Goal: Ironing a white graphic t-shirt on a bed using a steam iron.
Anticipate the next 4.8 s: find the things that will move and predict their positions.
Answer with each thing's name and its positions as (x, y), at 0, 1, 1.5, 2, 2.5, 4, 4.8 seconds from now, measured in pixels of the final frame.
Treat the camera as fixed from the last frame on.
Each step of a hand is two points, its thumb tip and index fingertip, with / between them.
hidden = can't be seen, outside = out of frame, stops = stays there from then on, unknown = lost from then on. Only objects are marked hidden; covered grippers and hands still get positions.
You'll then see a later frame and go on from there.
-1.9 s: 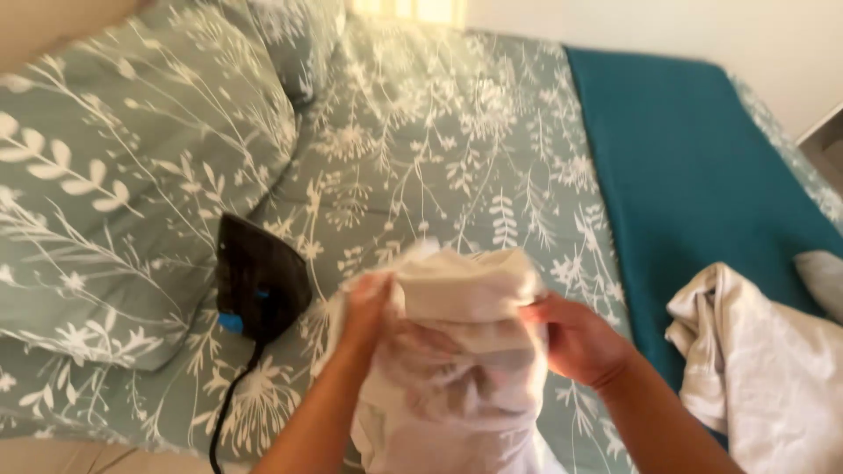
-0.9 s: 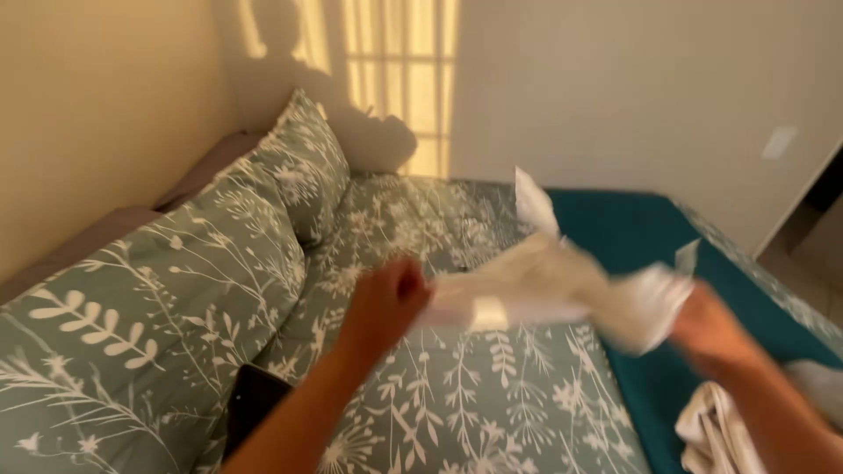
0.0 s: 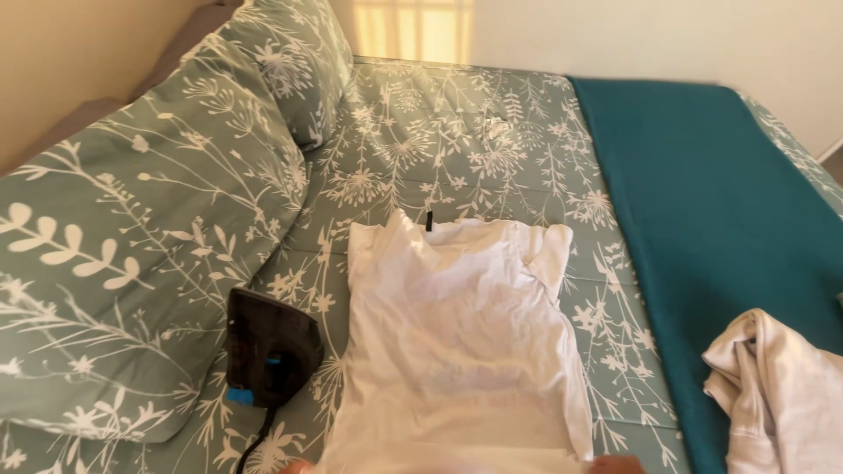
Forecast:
white graphic t-shirt: (458, 345) (500, 156) (441, 304) (426, 337) (431, 344) (447, 321) (434, 311)
black and blue steam iron: (270, 349) (270, 349) (270, 349) (270, 349) (262, 335) (414, 258) (502, 301)
left hand: (338, 437)/(337, 421) (268, 173)/(283, 147) (298, 430)/(293, 432) outside (261, 374)/(244, 367) (414, 251)/(406, 240) (521, 269)/(521, 260)
right hand: (653, 388)/(678, 362) (693, 145)/(688, 136) (596, 392)/(601, 395) outside (574, 362)/(579, 370) (552, 298)/(553, 277) (561, 300)/(563, 274)

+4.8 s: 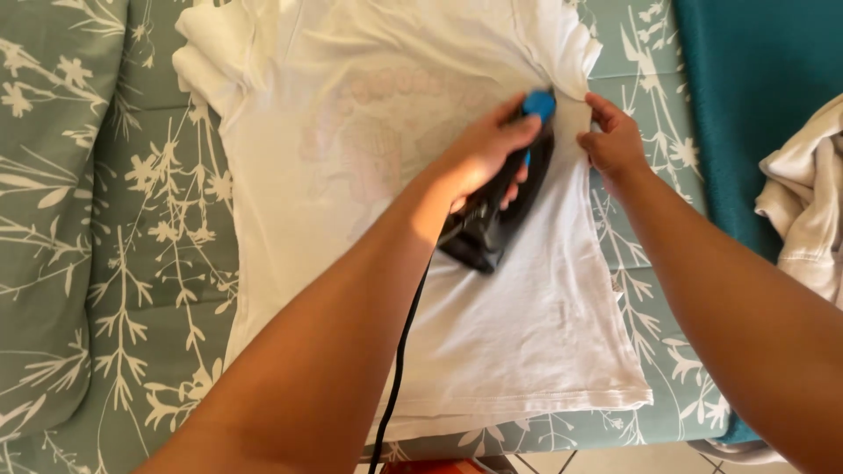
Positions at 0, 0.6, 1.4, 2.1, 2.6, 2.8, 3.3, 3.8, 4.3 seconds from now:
white graphic t-shirt: (402, 198) (404, 231) (415, 242) (449, 268) (449, 268) (449, 268) (426, 274) (395, 281) (395, 281)
black and blue steam iron: (507, 191) (528, 264) (505, 303) (570, 417) (526, 385) (415, 332) (280, 469) (407, 409) outside
left hand: (536, 119)/(533, 93) (576, 252)/(590, 192) (534, 286)/(543, 220) (635, 406)/(639, 359) (582, 378)/(563, 287) (420, 245)/(392, 178) (307, 295)/(343, 239) (441, 382)/(461, 289) (404, 381)/(353, 303)
right hand: (579, 138)/(586, 94) (582, 286)/(599, 302) (631, 305)/(629, 322) (699, 367)/(696, 383) (734, 358)/(724, 358) (507, 384)/(521, 353) (449, 425)/(447, 427) (519, 356)/(517, 342) (505, 294)/(540, 261)

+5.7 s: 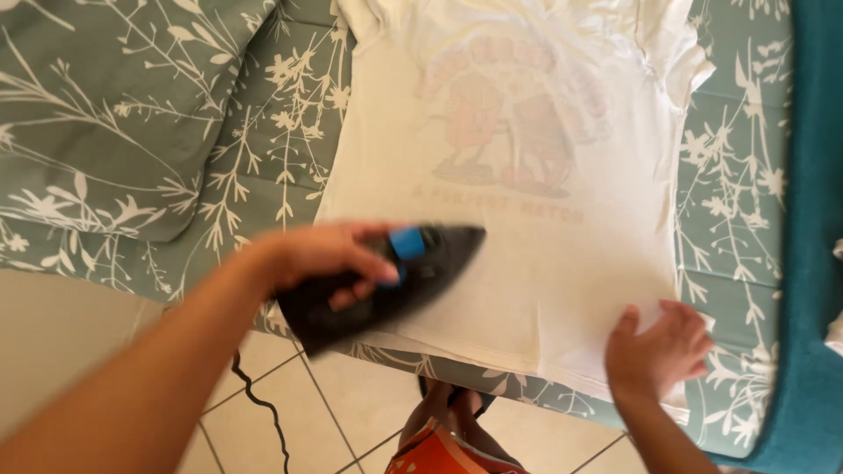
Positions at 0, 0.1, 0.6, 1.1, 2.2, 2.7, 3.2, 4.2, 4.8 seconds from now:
white graphic t-shirt: (507, 178) (507, 178) (516, 174) (505, 190) (505, 190) (505, 190) (514, 195) (477, 272) (500, 270)
black and blue steam iron: (375, 283) (414, 315) (525, 253) (589, 374) (239, 142) (229, 151) (229, 151) (229, 151) (353, 229)
left hand: (390, 279)/(417, 237) (428, 316)/(446, 263) (572, 221)/(586, 195) (681, 402)/(671, 325) (257, 212)/(226, 178) (299, 250)/(279, 245) (291, 263)/(290, 265) (264, 284)/(222, 281) (361, 186)/(354, 201)
right hand: (629, 313)/(660, 308) (657, 324)/(686, 326) (690, 337)/(686, 371) (753, 353)/(748, 354) (499, 276)/(527, 245) (632, 232)/(664, 224) (676, 269)/(683, 280) (664, 384)/(667, 381) (683, 225)/(693, 235)

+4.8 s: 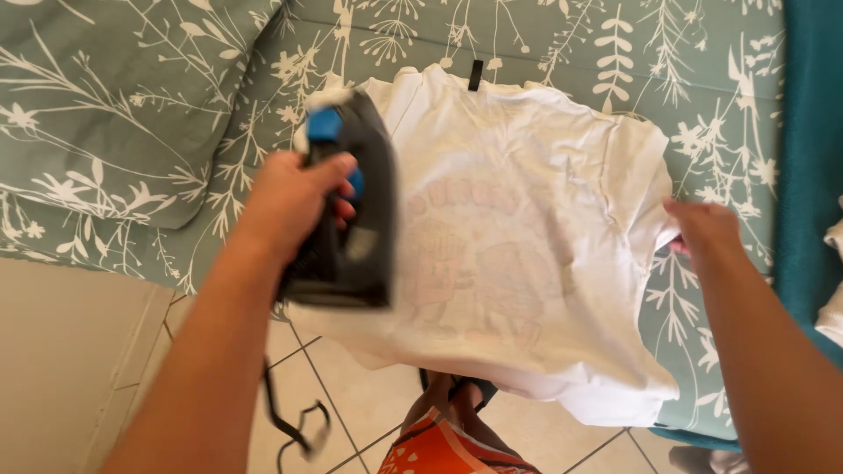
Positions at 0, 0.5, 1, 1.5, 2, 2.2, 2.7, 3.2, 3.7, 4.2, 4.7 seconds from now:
white graphic t-shirt: (487, 250) (507, 247) (506, 239) (483, 232) (495, 222) (479, 214) (473, 227) (482, 227) (491, 230) stops
black and blue steam iron: (340, 204) (421, 166) (462, 204) (523, 193) (565, 180) (585, 144) (572, 193) (553, 291) (571, 309) (494, 242) (368, 222)
left hand: (347, 161)/(340, 177) (439, 107)/(407, 77) (486, 152)/(467, 125) (563, 150)/(545, 128) (615, 128)/(602, 109) (630, 83)/(610, 64) (624, 129)/(617, 120) (617, 257)/(605, 233) (640, 292)/(644, 278) (537, 202)/(514, 169) (401, 186)/(391, 154)
right hand: (664, 203)/(674, 213) (720, 184)/(738, 190) (604, 114)/(625, 100) (624, 104)/(631, 111) (687, 254)/(709, 269) (658, 251)/(653, 289) (658, 252)/(660, 267) (680, 260)/(680, 269) (675, 344)/(671, 349) (643, 198)/(648, 191) (472, 84)/(473, 80)

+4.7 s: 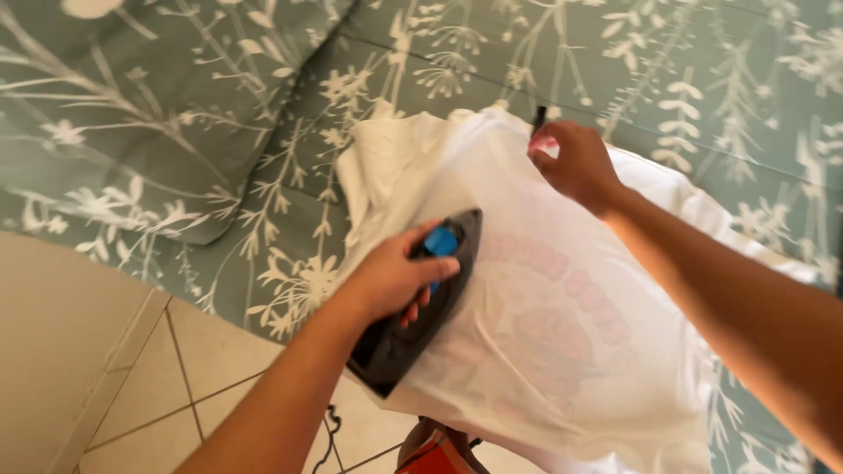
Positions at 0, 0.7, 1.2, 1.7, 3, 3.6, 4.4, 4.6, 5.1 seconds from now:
white graphic t-shirt: (527, 290) (506, 249) (523, 277) (527, 292) (568, 288) (590, 324) (590, 324) (590, 324) (533, 305)
black and blue steam iron: (415, 303) (383, 264) (440, 212) (486, 230) (735, 333) (780, 370) (549, 285) (556, 282) (409, 234)
left hand: (452, 268)/(442, 223) (411, 223)/(375, 194) (471, 159)/(436, 134) (525, 178)/(494, 151) outside/(827, 289) outside (603, 247)/(594, 214) (610, 252)/(601, 212) (431, 190)/(410, 161)
right hand: (532, 152)/(533, 147) (390, 84)/(387, 72) (508, 94)/(517, 95) (767, 245)/(806, 252) (812, 324)/(809, 334) outside (670, 330)/(681, 313) (641, 291)/(656, 271) (619, 197)/(647, 185)

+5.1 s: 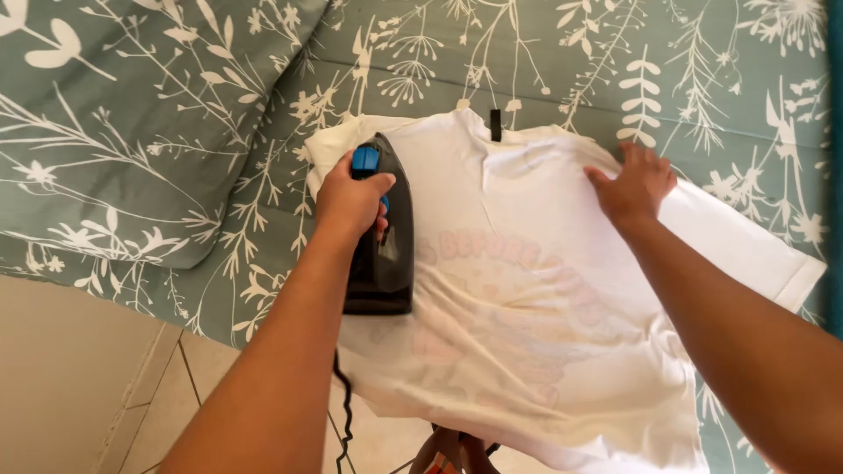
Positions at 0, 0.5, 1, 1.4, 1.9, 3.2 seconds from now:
white graphic t-shirt: (507, 283) (570, 294) (551, 294) (551, 301) (545, 297) (530, 322)
black and blue steam iron: (378, 226) (397, 270) (468, 174) (411, 231) (409, 152) (308, 225)
left hand: (392, 181)/(372, 156) (412, 233)/(401, 189) (494, 123)/(471, 90) (413, 173)/(367, 157) (426, 94)/(396, 76) (319, 206)/(302, 204)
right hand: (589, 171)/(616, 156) (716, 213)/(730, 204) (532, 146)/(543, 149) (521, 144)/(531, 145) (525, 140)/(531, 137) (649, 317)/(702, 290)

